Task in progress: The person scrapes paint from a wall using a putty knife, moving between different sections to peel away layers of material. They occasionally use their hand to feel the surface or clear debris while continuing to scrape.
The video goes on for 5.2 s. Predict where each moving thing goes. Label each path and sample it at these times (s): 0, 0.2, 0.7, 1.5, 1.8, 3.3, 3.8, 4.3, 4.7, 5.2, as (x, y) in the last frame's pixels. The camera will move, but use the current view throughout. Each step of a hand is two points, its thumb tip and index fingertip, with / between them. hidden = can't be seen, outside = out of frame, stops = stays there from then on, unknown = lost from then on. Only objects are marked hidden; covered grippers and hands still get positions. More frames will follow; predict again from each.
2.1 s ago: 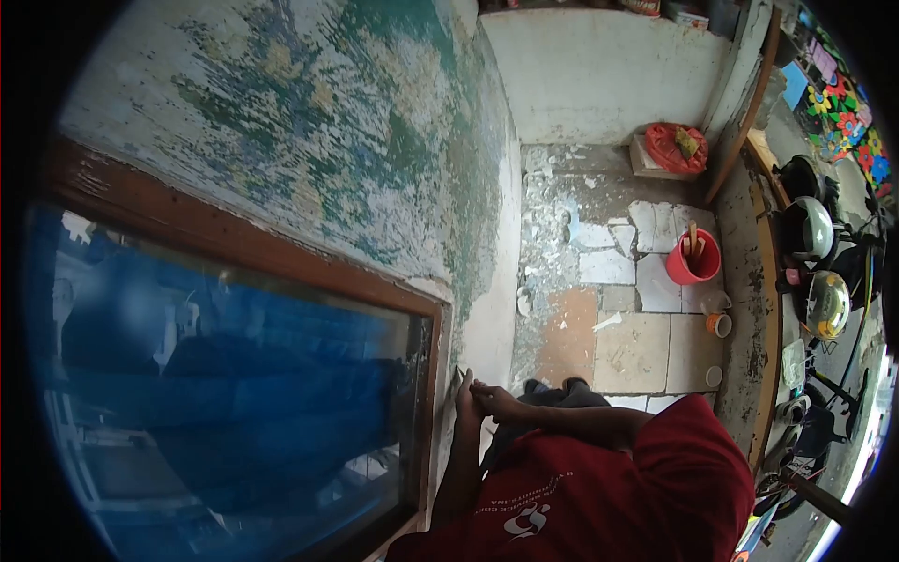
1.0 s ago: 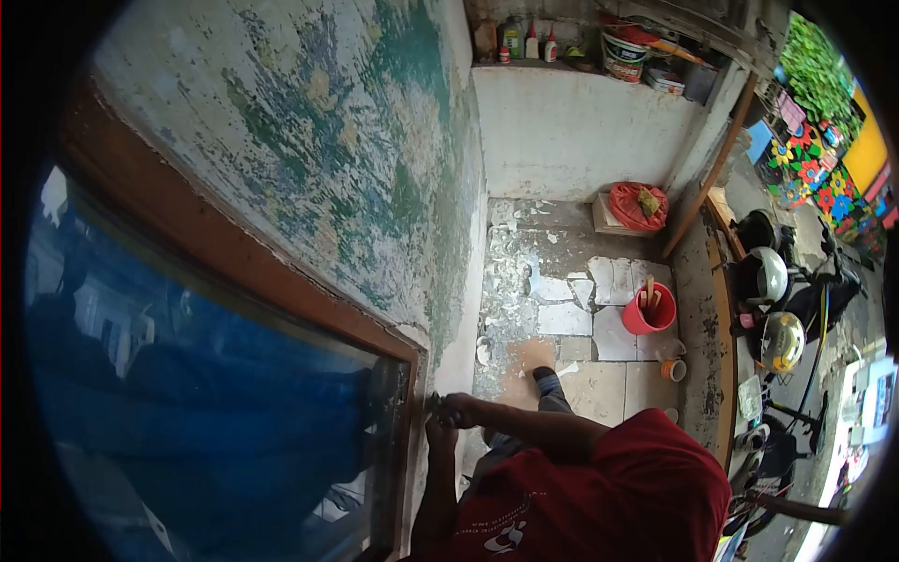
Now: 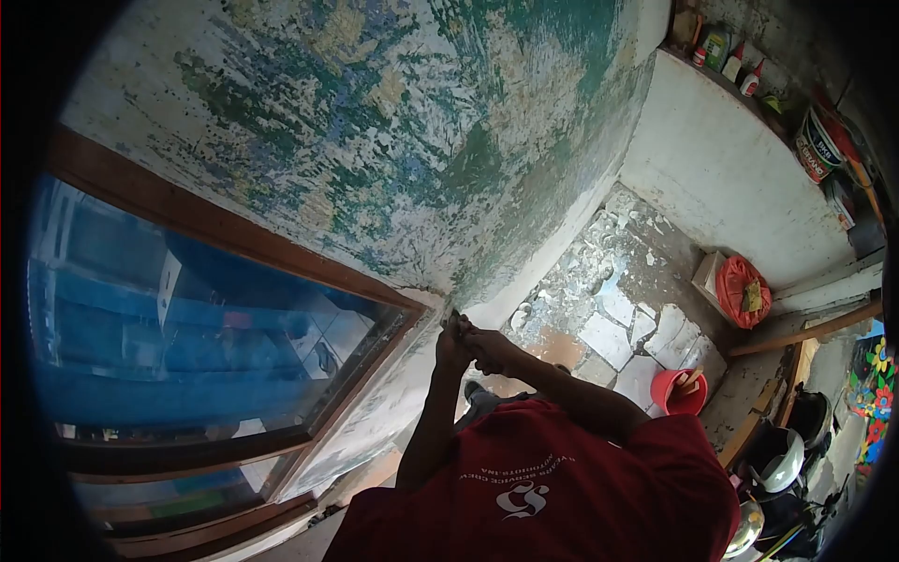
metal putty knife with brown handle: (457, 326) (463, 328) (452, 286) (430, 207) (315, 69) (363, 6) outside outside outside outside
left hand: (452, 315)/(462, 318) (460, 322)/(471, 323) (437, 273)/(448, 271) (389, 192)/(420, 172) (273, 60)/(328, 29) outside outside outside outside outside
right hand: (468, 334)/(467, 345) (474, 341)/(474, 354) (474, 314)/(485, 305) (492, 275)/(460, 243) (425, 171)/(358, 116) (444, 108)/(393, 52) (414, 79)/(369, 18) (422, 83)/(373, 22) (456, 98)/(411, 41) (447, 90)/(408, 38)

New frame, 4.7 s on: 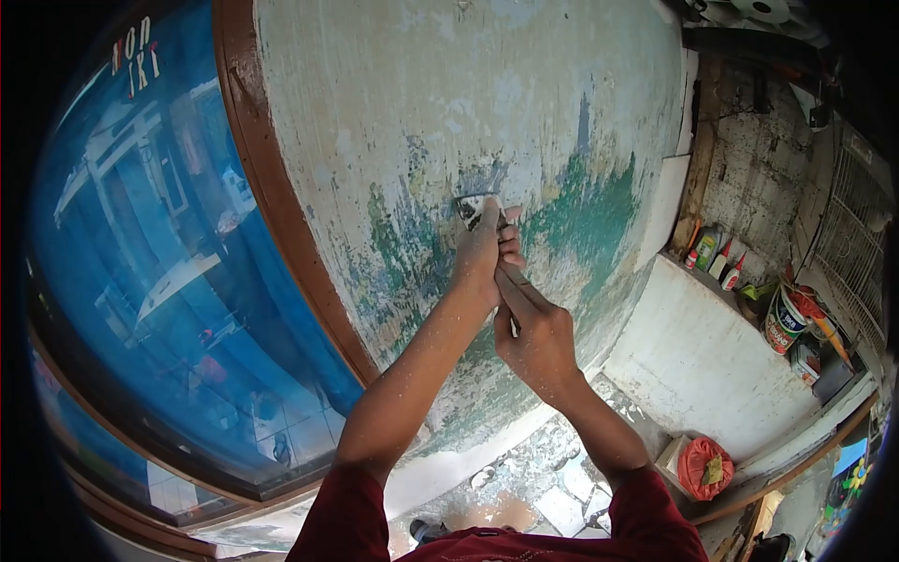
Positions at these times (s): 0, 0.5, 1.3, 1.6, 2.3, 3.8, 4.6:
metal putty knife with brown handle: (493, 228) (495, 220) (493, 225) (491, 220) (501, 233) (511, 415) (513, 334)
left hand: (494, 196)/(520, 207) (492, 190)/(519, 203) (494, 191)/(517, 205) (492, 188)/(515, 201) (499, 205)/(523, 217) (505, 383)/(517, 388) (509, 315)/(526, 321)
right hand: (515, 305)/(506, 269) (511, 298)/(504, 265) (511, 299)/(505, 262) (507, 297)/(501, 258) (522, 309)/(512, 277) (509, 451)/(507, 455) (523, 366)/(514, 386)

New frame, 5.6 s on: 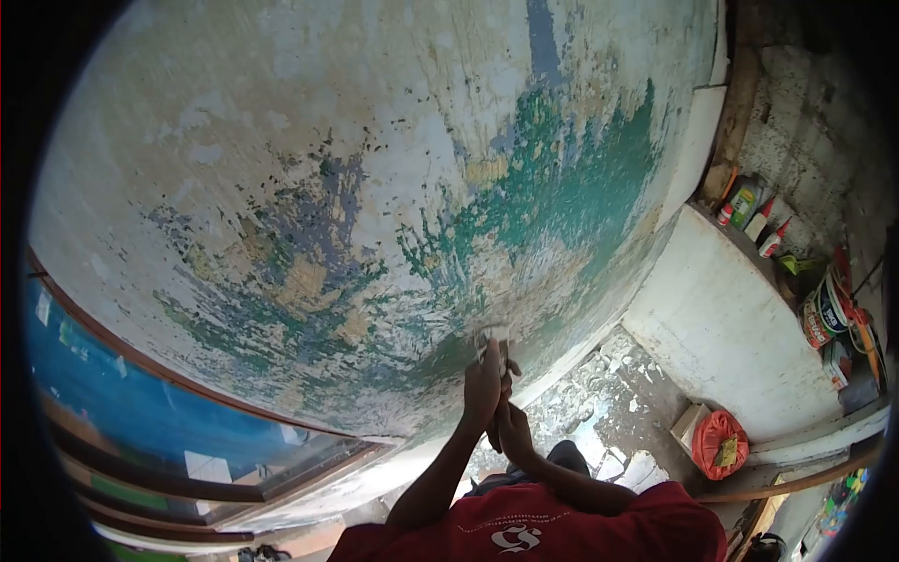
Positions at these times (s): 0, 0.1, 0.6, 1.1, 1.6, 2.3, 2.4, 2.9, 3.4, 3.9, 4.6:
metal putty knife with brown handle: (497, 365) (500, 365) (499, 356) (510, 333) (508, 360) (511, 333) (512, 355) (514, 340) (516, 338) (515, 350) (514, 348)
left hand: (493, 340)/(515, 366) (491, 341)/(514, 356) (493, 338)/(516, 346) (500, 322)/(525, 333) (500, 341)/(524, 345) (503, 319)/(526, 333) (505, 336)/(528, 348) (503, 323)/(529, 327) (504, 322)/(533, 326) (505, 328)/(529, 338) (505, 328)/(532, 335)
right hand: (503, 397)/(491, 419) (503, 399)/(490, 420) (507, 390)/(496, 413) (515, 381)/(506, 404) (521, 396)/(516, 419) (517, 374)/(510, 396) (519, 389)/(514, 412) (519, 379)/(515, 400) stops

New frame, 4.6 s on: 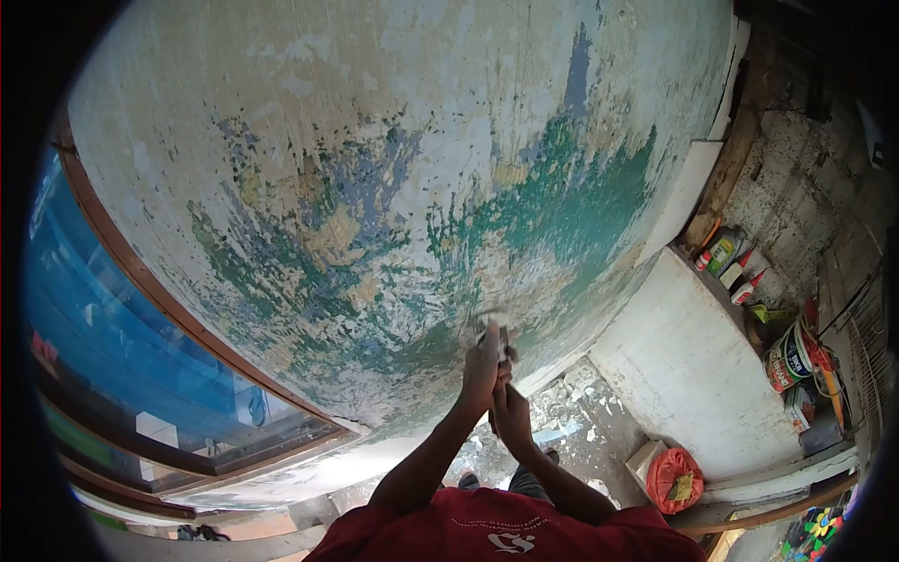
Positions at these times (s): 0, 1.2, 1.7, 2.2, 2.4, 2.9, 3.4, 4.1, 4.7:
metal putty knife with brown handle: (497, 346) (497, 331) (487, 359) (491, 341) (484, 363) (478, 338) (476, 349) stops
left hand: (493, 324)/(515, 336) (492, 312)/(516, 322) (483, 331)/(506, 341) (482, 328)/(505, 339) (474, 356)/(492, 363) (465, 331)/(481, 343) (463, 337)/(482, 357) (467, 335)/(478, 343) (461, 341)/(487, 355)
right hand: (499, 381)/(493, 401) (496, 371)/(489, 395) (490, 388)/(483, 409) (490, 380)/(484, 403) (488, 394)/(482, 405) (519, 381)/(522, 358) (503, 238)/(484, 228) (504, 232)/(486, 223) (504, 230)/(486, 222)

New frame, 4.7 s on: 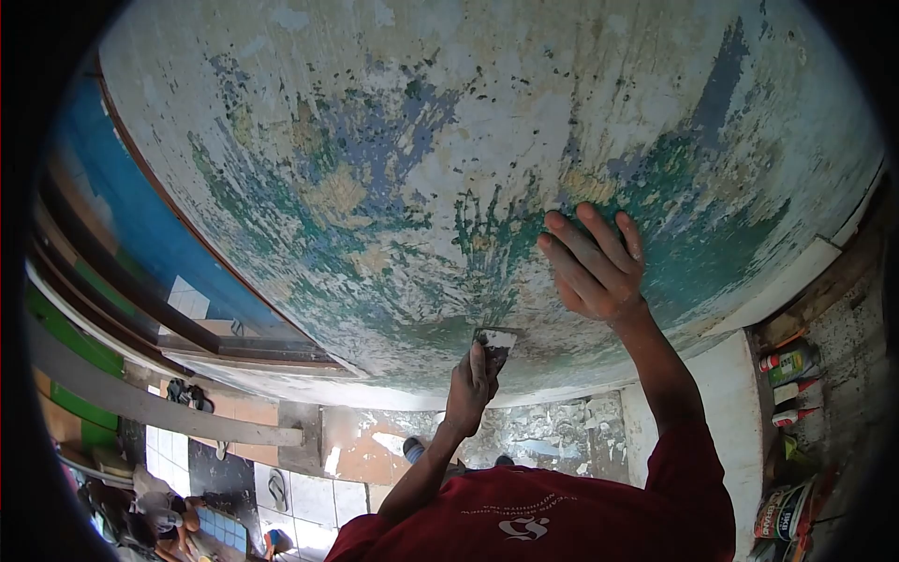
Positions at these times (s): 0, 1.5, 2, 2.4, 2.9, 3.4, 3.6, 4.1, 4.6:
left hand: (476, 344)/(499, 369) (477, 350)/(500, 377) (484, 351)/(504, 374) (486, 349)/(493, 357) (478, 347)/(487, 369) (479, 341)/(485, 367) (484, 341)/(490, 365) (491, 339)/(493, 368) (491, 334)/(505, 368)

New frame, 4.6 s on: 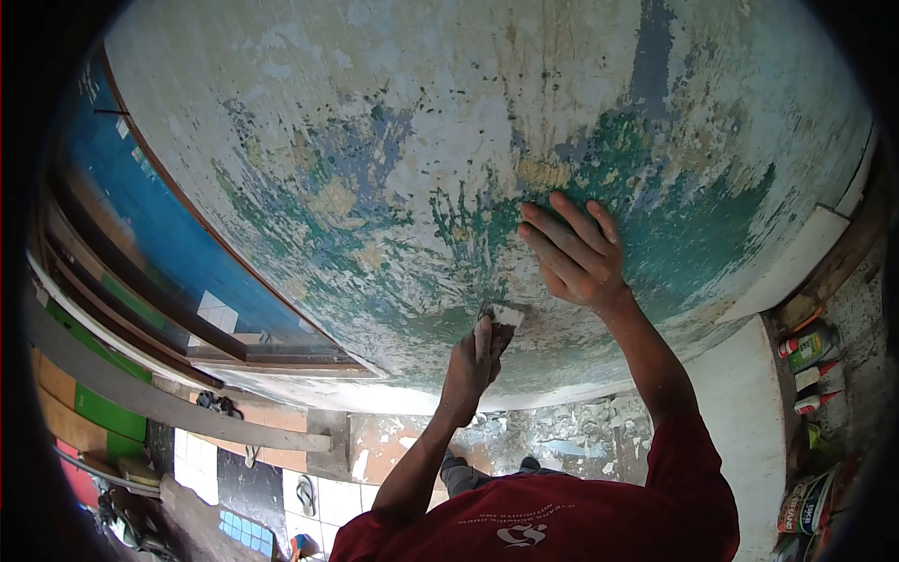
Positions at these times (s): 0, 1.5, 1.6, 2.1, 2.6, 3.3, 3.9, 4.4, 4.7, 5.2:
metal putty knife with brown handle: (497, 333) (495, 338) (492, 334) (492, 324) (510, 348) (533, 344) (540, 337) (548, 316) (543, 331) (544, 336)
left hand: (485, 321)/(503, 354) (482, 322)/(498, 353) (483, 321)/(493, 349) (480, 317)/(502, 341) (498, 325)/(512, 352) (522, 330)/(540, 354) (531, 320)/(542, 354) (534, 300)/(548, 338) (530, 318)/(547, 346) (536, 324)/(550, 350)
right hand: (547, 240)/(524, 225) (552, 244)/(529, 228) (549, 245)/(527, 230) (557, 257)/(534, 241) (564, 266)/(542, 250) (547, 357)/(537, 344) (547, 331)/(535, 332) (557, 310)/(541, 316) (553, 326)/(538, 334) (557, 331)/(541, 339)

